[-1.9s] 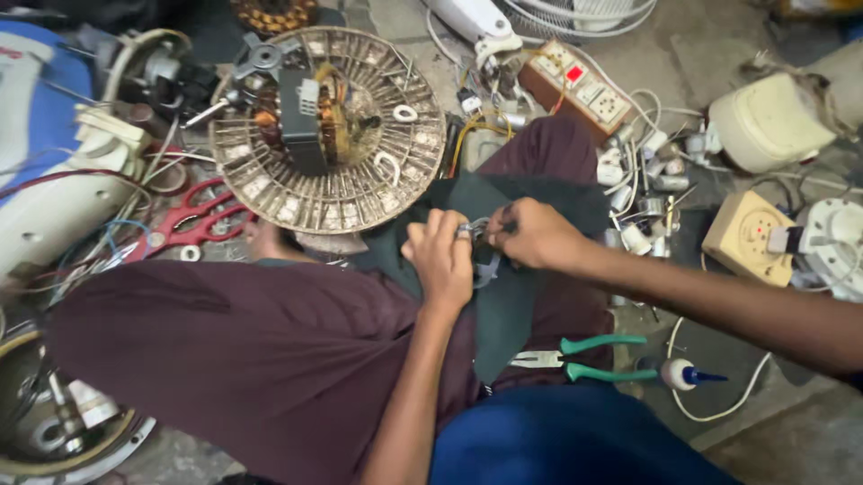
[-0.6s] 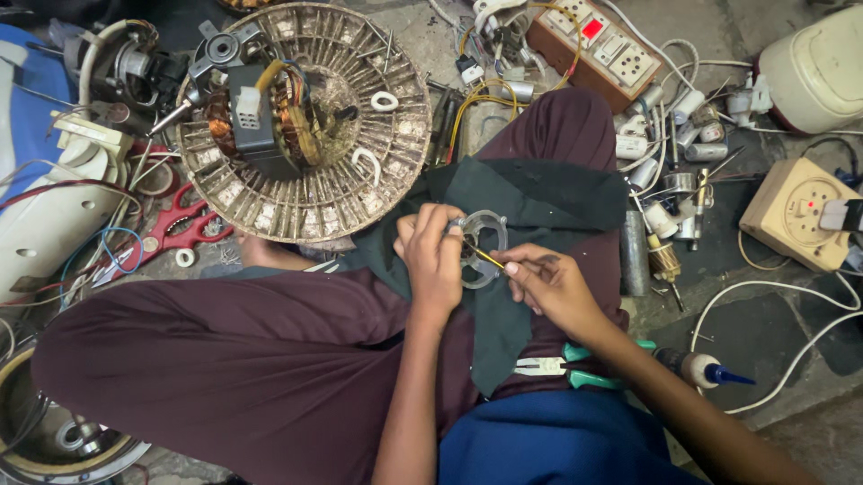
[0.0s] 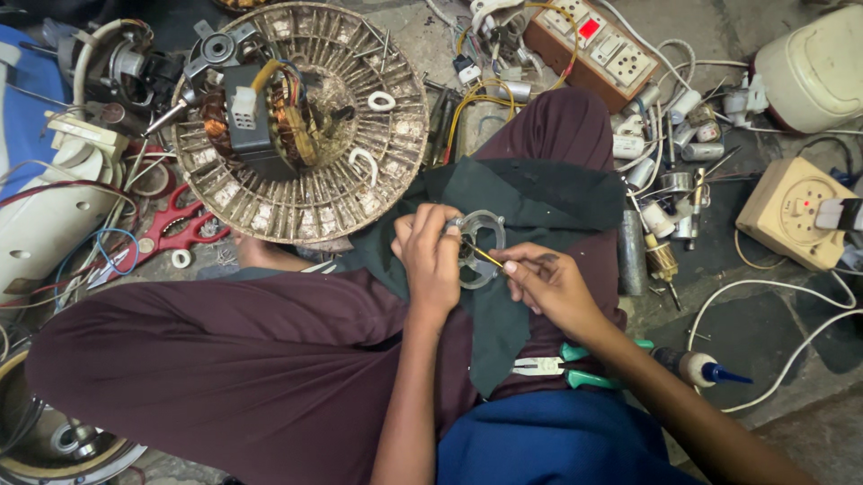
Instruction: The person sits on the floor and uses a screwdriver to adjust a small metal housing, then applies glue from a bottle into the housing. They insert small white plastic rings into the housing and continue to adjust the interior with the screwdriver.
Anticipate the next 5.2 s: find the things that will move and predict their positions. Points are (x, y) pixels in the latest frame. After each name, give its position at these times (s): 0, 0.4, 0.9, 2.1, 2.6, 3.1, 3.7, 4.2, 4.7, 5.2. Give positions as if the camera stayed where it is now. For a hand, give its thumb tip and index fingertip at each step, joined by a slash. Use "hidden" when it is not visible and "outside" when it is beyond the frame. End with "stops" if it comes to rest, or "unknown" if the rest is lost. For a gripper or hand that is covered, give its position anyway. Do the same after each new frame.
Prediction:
yellow-handled screwdriver: (502, 265) (506, 254) (501, 242) (505, 277) (506, 272) (505, 271) (510, 272) (505, 273) (475, 252) (472, 257)
right hand: (509, 267)/(493, 256) (497, 258)/(489, 253) (484, 252)/(483, 252) (507, 286)/(491, 264) stops

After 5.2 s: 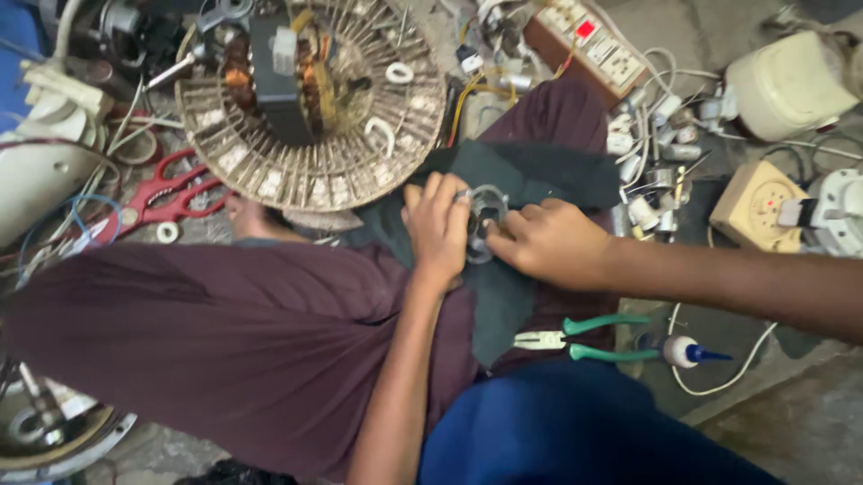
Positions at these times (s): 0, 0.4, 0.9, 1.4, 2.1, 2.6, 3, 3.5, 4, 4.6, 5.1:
yellow-handled screwdriver: (485, 230) (506, 235) (507, 239) (508, 244) (500, 236) (508, 222) (497, 233) (516, 243) (521, 250) (521, 250) (476, 224)
right hand: (517, 253)/(497, 233) (531, 261)/(517, 239) (510, 256)/(502, 233) (508, 257)/(501, 238) (504, 242)/(496, 236) (500, 235)/(500, 230) (489, 245)/(492, 242) (521, 255)/(506, 245) (521, 264)/(506, 236) (518, 261)/(501, 233) (508, 257)/(492, 243)

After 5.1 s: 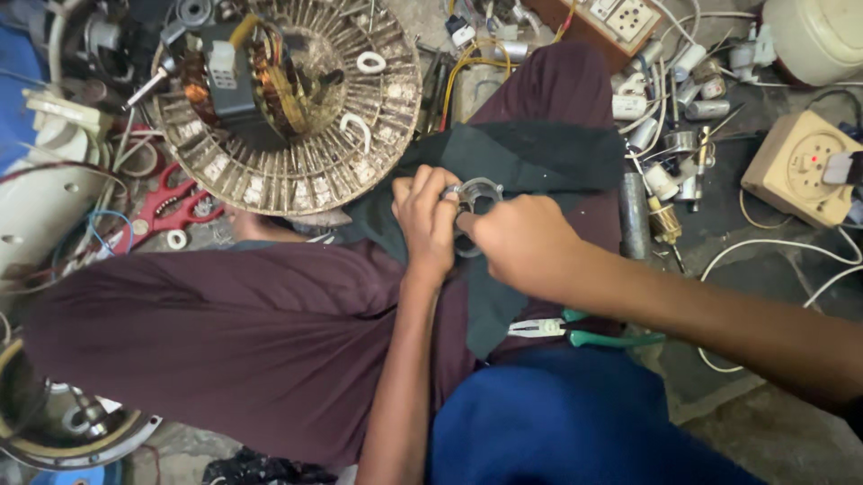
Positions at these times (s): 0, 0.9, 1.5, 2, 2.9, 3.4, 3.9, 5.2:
small round metal motor housing: (473, 210) (463, 191) (421, 202) (416, 213) (412, 200) stops
yellow-handled screwdriver: (462, 213) (555, 181) (453, 116) (409, 89) (482, 183) (498, 164) (489, 187) (548, 85)
white open ring strip: (356, 128) (356, 128) (356, 128) (386, 107) (453, 194) (449, 189) (447, 198) hidden
left hand: (456, 197)/(458, 196) (424, 170)/(439, 180) (425, 167)/(441, 178) (414, 177)/(427, 171) (444, 194)/(435, 177) (436, 193)/(439, 183) (440, 200)/(444, 193) (366, 119)/(350, 109)
right hand: (498, 246)/(481, 231) (556, 196)/(555, 188) (424, 134)/(432, 109) (374, 107)/(385, 106) (457, 198)/(449, 185) (462, 187)/(455, 171) (460, 192)/(457, 180) (516, 67)/(512, 50)

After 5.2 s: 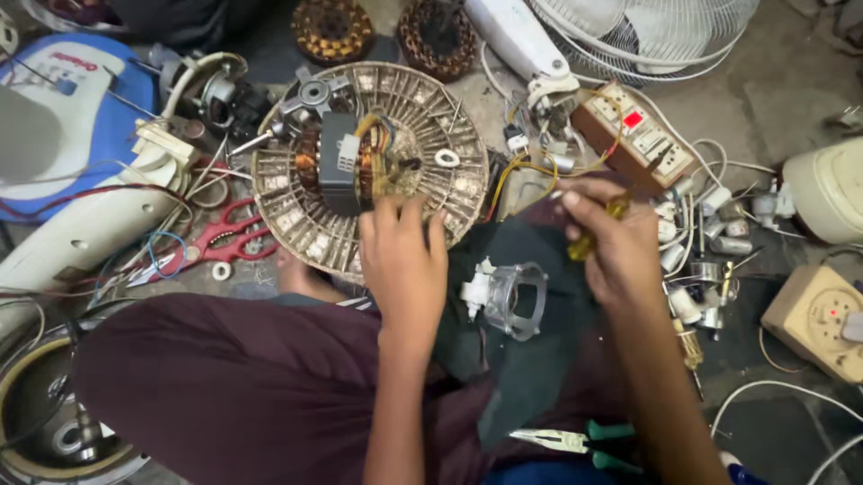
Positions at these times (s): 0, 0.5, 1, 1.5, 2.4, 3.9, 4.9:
small round metal motor housing: (514, 299) (514, 305) (511, 309) (507, 320) (513, 319) (519, 316) (521, 333)
yellow-handled screwdriver: (597, 229) (625, 265) (560, 332) (553, 329) (563, 358) (554, 370) (527, 344)
small white strip piece: (556, 195) (557, 259) (523, 324) (518, 327) (513, 326) (516, 326) hidden
left hand: (441, 228)/(428, 216) (503, 293)/(492, 270) (500, 297)/(503, 279) (502, 321)/(509, 281) (505, 333)/(510, 292) (508, 334)/(512, 294) (512, 309)/(516, 299)
right hand: (572, 209)/(570, 194) (569, 264)/(573, 250) (536, 333)/(538, 318) (530, 333)/(533, 315) (564, 379)/(560, 328) (553, 383)/(544, 350) (545, 364)/(538, 348)

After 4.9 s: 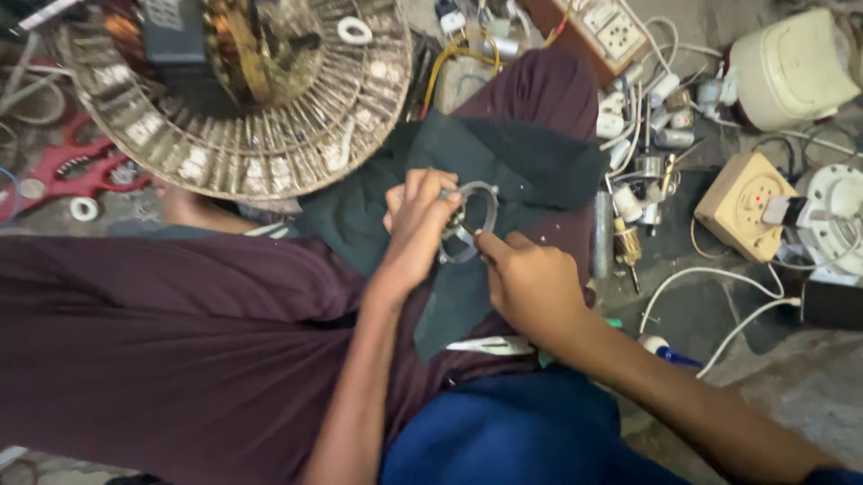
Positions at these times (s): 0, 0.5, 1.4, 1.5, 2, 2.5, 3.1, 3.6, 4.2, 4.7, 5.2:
yellow-handled screwdriver: (473, 241) (512, 266) (504, 260) (503, 260) (481, 242) (496, 264) (499, 261) (496, 259) (495, 241) (508, 250) (498, 249)
left hand: (455, 204)/(459, 193) (452, 194)/(452, 190) (452, 195)/(453, 190) (452, 194)/(453, 191) (453, 193)/(453, 190) (450, 190)/(453, 187) (452, 189)/(453, 188) (453, 190)/(452, 189) (454, 196)/(451, 194) (454, 185)/(452, 186) (452, 187)/(452, 187)
right hand: (493, 259)/(485, 243) (505, 275)/(498, 252) (501, 272)/(493, 248) (500, 272)/(493, 247) (493, 262)/(486, 243) (488, 262)/(485, 243) (493, 266)/(490, 247) (491, 265)/(488, 246) (487, 253)/(483, 243) (505, 262)/(503, 244) (497, 260)/(494, 243)

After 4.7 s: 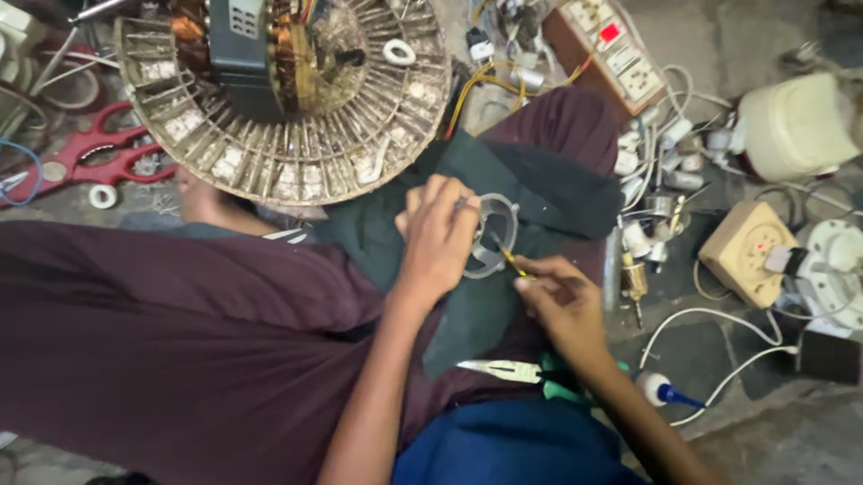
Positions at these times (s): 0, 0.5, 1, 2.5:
yellow-handled screwdriver: (519, 269) (508, 266) (508, 270) (504, 257)
right hand: (515, 281)/(514, 262) (506, 278)/(505, 260) (506, 285)/(502, 266) (503, 269)/(502, 262)

